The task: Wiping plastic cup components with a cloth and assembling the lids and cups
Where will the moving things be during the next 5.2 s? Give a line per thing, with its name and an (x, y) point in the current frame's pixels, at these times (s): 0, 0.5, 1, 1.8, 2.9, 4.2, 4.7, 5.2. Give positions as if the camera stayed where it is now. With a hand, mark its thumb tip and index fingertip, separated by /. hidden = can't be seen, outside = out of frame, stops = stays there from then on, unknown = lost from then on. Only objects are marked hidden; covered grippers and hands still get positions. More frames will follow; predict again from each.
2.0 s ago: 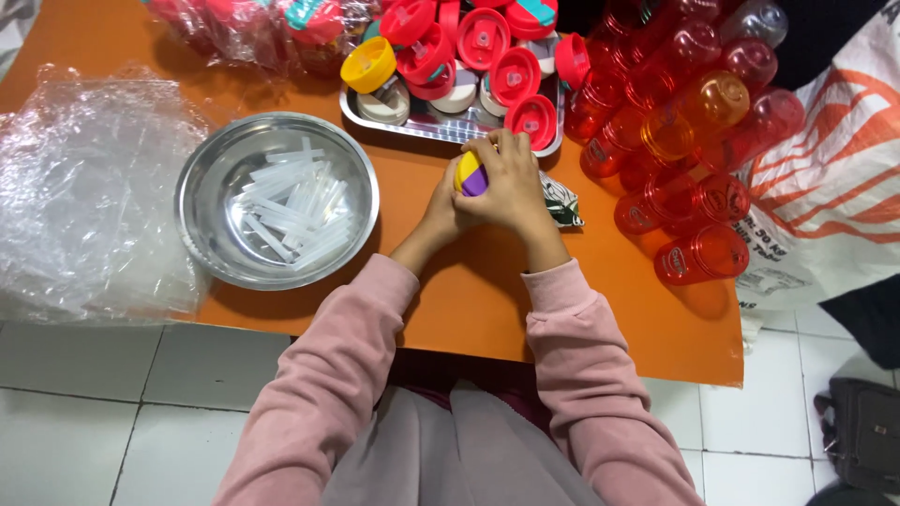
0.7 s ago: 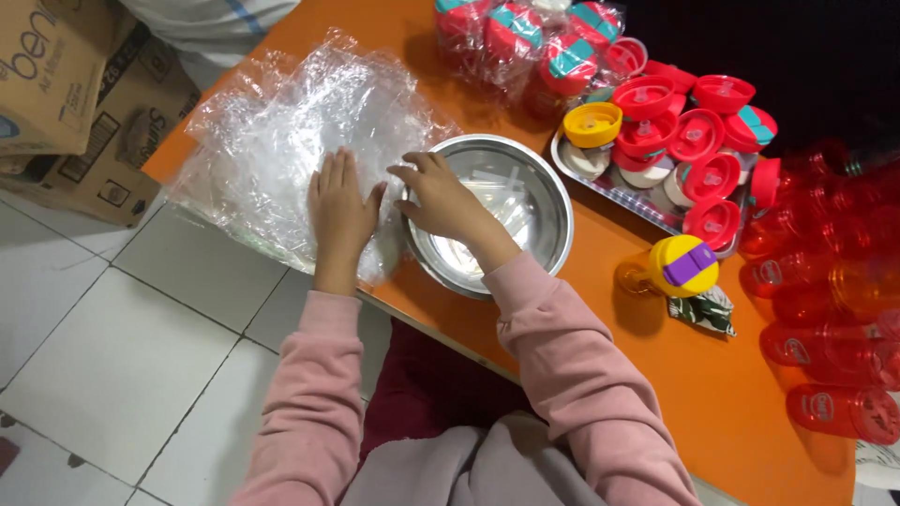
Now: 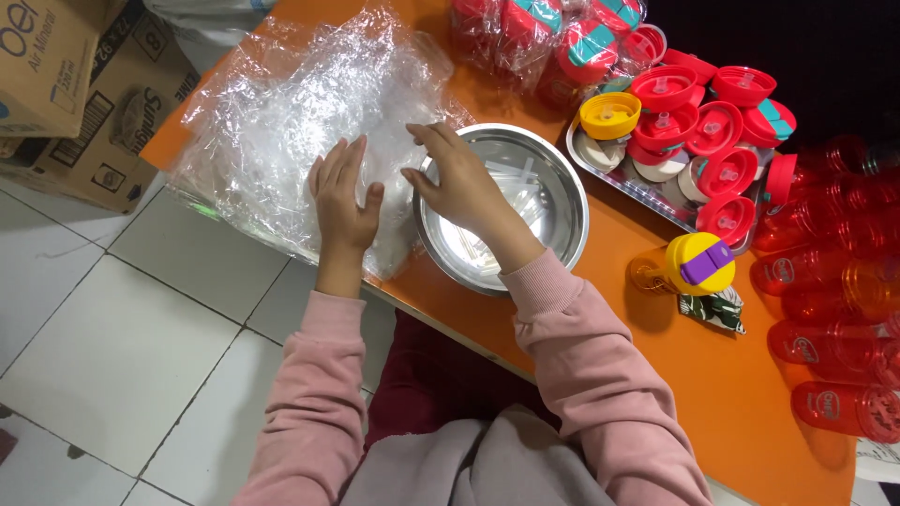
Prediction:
yellow cup with yellow and purple lid: (685, 266) (685, 266) (685, 266) (685, 266) (685, 266) (707, 279) (851, 275) (836, 255)
clear plastic bag: (377, 141) (536, 100) (648, 197) (750, 197) (775, 228) (713, 219) (691, 234) (690, 239)
left hand: (384, 185)/(364, 138) (366, 164)/(360, 157) (492, 167)/(486, 151) (682, 223)/(708, 205) (725, 262)/(736, 221) (697, 227)/(700, 217) (698, 242)/(697, 239) (672, 252)/(692, 249)
right hand: (404, 171)/(406, 127) (547, 157)/(557, 142) (697, 224)/(712, 218) (754, 262)/(757, 254) (786, 278)/(788, 281) (743, 320)/(761, 252) outside (884, 299)/outside

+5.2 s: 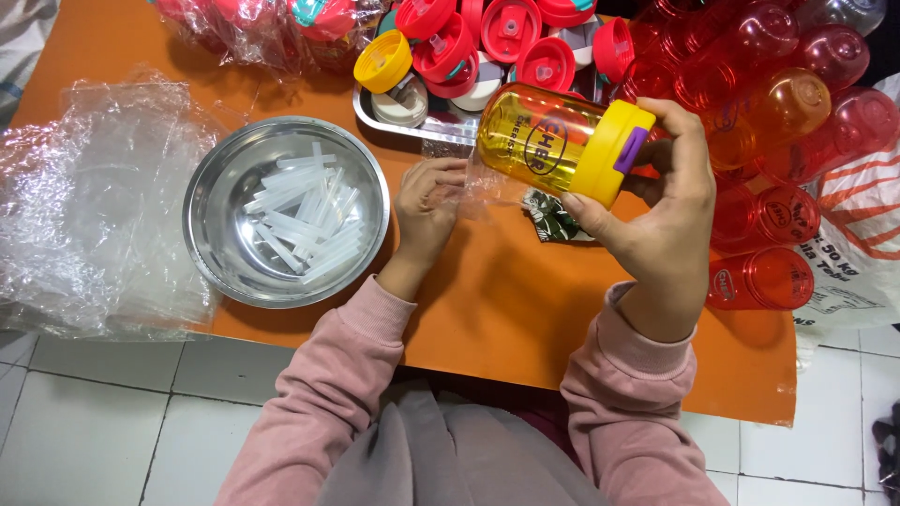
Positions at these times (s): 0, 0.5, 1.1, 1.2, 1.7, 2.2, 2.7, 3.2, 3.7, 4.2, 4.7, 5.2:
yellow cup with yellow and purple lid: (565, 143) (527, 168) (530, 174) (529, 173) (525, 182) (494, 192) (478, 187) (445, 169) (448, 169) (451, 177) (450, 180) (449, 192)
clear plastic bag: (461, 174) (461, 183) (448, 176) (457, 180) (463, 184) (434, 180) (451, 185) (455, 203) (460, 207) (462, 211) (457, 209) (455, 205)
left hand: (454, 194)/(462, 184) (446, 182)/(448, 154) (445, 192)/(439, 143) (492, 205)/(458, 146) (490, 201)/(457, 157) (477, 219)/(458, 177) (483, 229)/(444, 160) (457, 239)/(449, 168) (432, 188)/(432, 139) (431, 179)/(447, 146) (419, 175)/(422, 129) (424, 177)/(433, 150)
right hand: (566, 190)/(633, 109) (526, 205)/(584, 128) (532, 214)/(586, 135) (531, 213)/(584, 132) (516, 228)/(569, 138) (474, 228)/(522, 148) (459, 234)/(509, 140) (493, 199)/(488, 134) (479, 163)/(471, 122) (483, 154)/(473, 118) (473, 158)/(468, 119) (466, 163)/(458, 136)

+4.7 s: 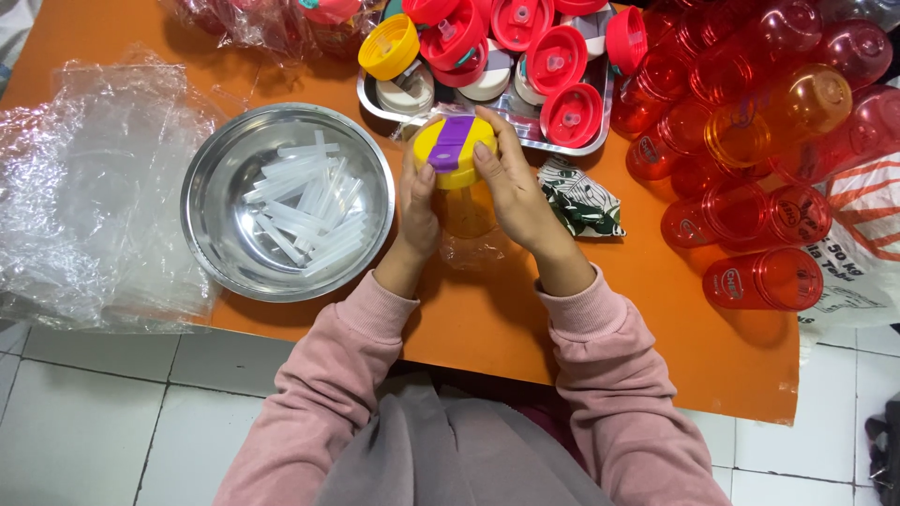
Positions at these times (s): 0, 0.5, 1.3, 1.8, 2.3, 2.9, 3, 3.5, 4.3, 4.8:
yellow cup with yellow and purple lid: (458, 171) (457, 184) (459, 189) (471, 194) (484, 197) (497, 191) (496, 195) (511, 203) (518, 197) (517, 195)
clear plastic bag: (464, 201) (461, 198) (460, 193) (471, 191) (483, 187) (496, 185) (497, 185) (510, 199) (520, 193) (517, 195)
left hand: (426, 165)/(429, 117) (430, 168)/(439, 140) (420, 158)/(451, 153) (431, 193)/(458, 172) (455, 168)/(451, 114) (472, 161)/(456, 140) (461, 158)/(465, 146) (477, 189)/(492, 163) (526, 238)/(506, 174) (521, 241)/(518, 153)
right hand: (482, 149)/(477, 108) (474, 154)/(466, 125) (472, 145)/(473, 149) (487, 143)/(485, 146) (505, 129)/(497, 122) (487, 240)/(530, 142) (481, 236)/(528, 152) (556, 183)/(551, 183) (566, 199)/(567, 183) (518, 178)/(553, 184)

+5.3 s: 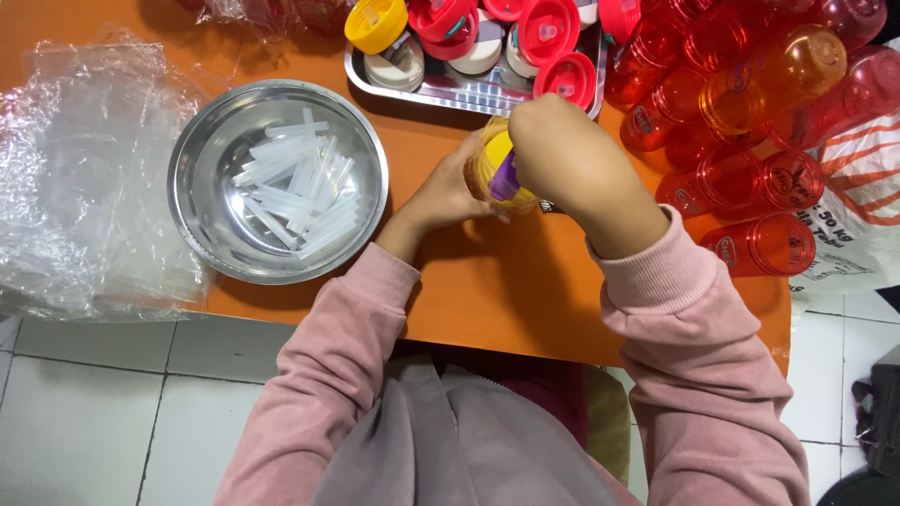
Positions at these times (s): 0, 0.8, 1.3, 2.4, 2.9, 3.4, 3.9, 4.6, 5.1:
yellow cup with yellow and purple lid: (498, 169) (497, 170) (496, 172) (518, 172) (517, 171) (518, 172) (517, 177) (513, 172) (507, 166)
clear plastic bag: (498, 169) (497, 170) (496, 172) (518, 166) (518, 164) (520, 165) (517, 170) (513, 166) (507, 162)
left hand: (511, 225)/(506, 125) (513, 216)/(508, 130) (511, 220)/(506, 131) (505, 180)/(495, 161) (502, 173)/(497, 143) (498, 165)/(499, 166) (489, 156)/(481, 154) (491, 134)/(480, 145) (468, 121)/(466, 140)
right hand: (525, 156)/(534, 153) (516, 198)/(527, 154) (518, 200)/(516, 153) (565, 182)/(567, 172) (561, 166)/(564, 152) (570, 162)/(560, 174) (578, 158)/(565, 157) (562, 135)/(557, 148) (558, 138)/(550, 153)

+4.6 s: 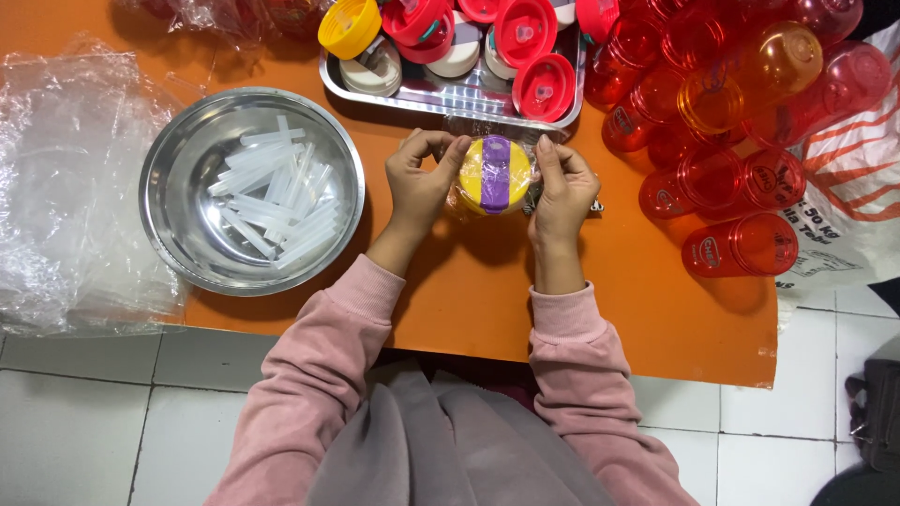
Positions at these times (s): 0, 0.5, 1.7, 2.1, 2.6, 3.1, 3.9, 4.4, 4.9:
yellow cup with yellow and purple lid: (494, 176) (488, 169) (488, 175) (488, 175) (488, 176) (488, 174) (480, 170) (362, 76) outside
clear plastic bag: (494, 170) (488, 165) (488, 172) (488, 175) (488, 176) (489, 174) (480, 173) (363, 76) outside
left hand: (469, 138)/(458, 150) (447, 125)/(446, 144) (457, 142)/(448, 162) (452, 138)/(441, 163) (451, 138)/(432, 125) (487, 225)/(465, 141) (467, 212)/(449, 139) (343, 135)/(294, 36) (243, 38)/outside
right hand: (542, 137)/(538, 150) (540, 140)/(533, 155) (528, 161)/(536, 184) (526, 152)/(534, 181) (552, 154)/(520, 153) (486, 216)/(525, 149) (477, 207)/(508, 148) (360, 130)/(382, 41) (260, 36)/outside

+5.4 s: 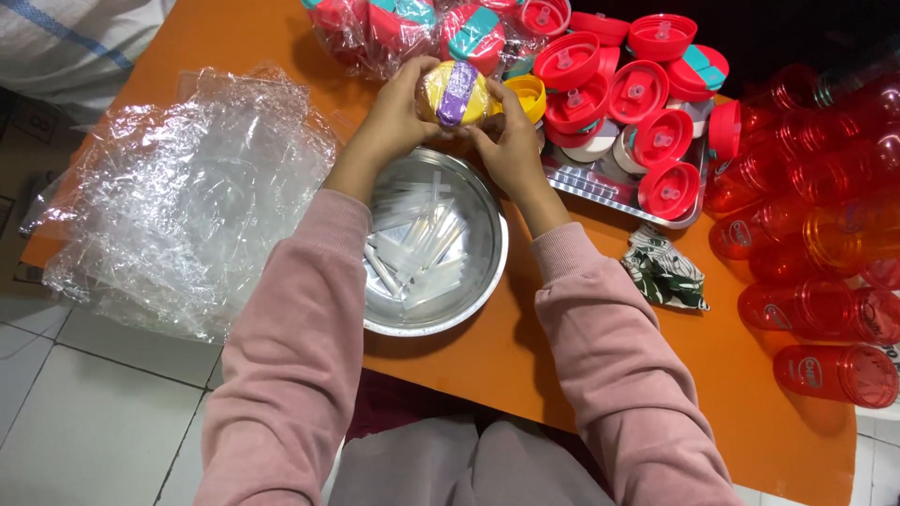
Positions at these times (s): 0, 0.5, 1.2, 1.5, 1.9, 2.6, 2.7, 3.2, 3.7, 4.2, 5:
red translucent cup: (835, 374) (835, 374) (835, 374) (835, 374) (835, 374) (835, 374) (835, 374) (835, 362) (832, 377) (665, 254) (592, 225)
green and white leaf-patterned cloth: (664, 271) (664, 271) (664, 271) (664, 271) (664, 271) (664, 271) (664, 271) (664, 271) (664, 271) (664, 271) (644, 269)
left hand: (455, 136)/(441, 65) (448, 132)/(439, 59) (386, 100)/(402, 66) (477, 142)/(502, 114) (602, 234)/(626, 225) (748, 296)/(777, 294) (768, 319)/(796, 317) (815, 386)/(835, 342) (816, 404)/(843, 361) (701, 282)/(656, 229) (586, 209)/(608, 208)
right hand: (465, 128)/(486, 79) (453, 127)/(488, 74) (518, 153)/(536, 108) (587, 214)/(596, 188) (671, 259)/(671, 248) (882, 332)/(890, 319) outside outside (896, 425)/(880, 396) (751, 332)/(751, 307) (639, 283)/(650, 254)

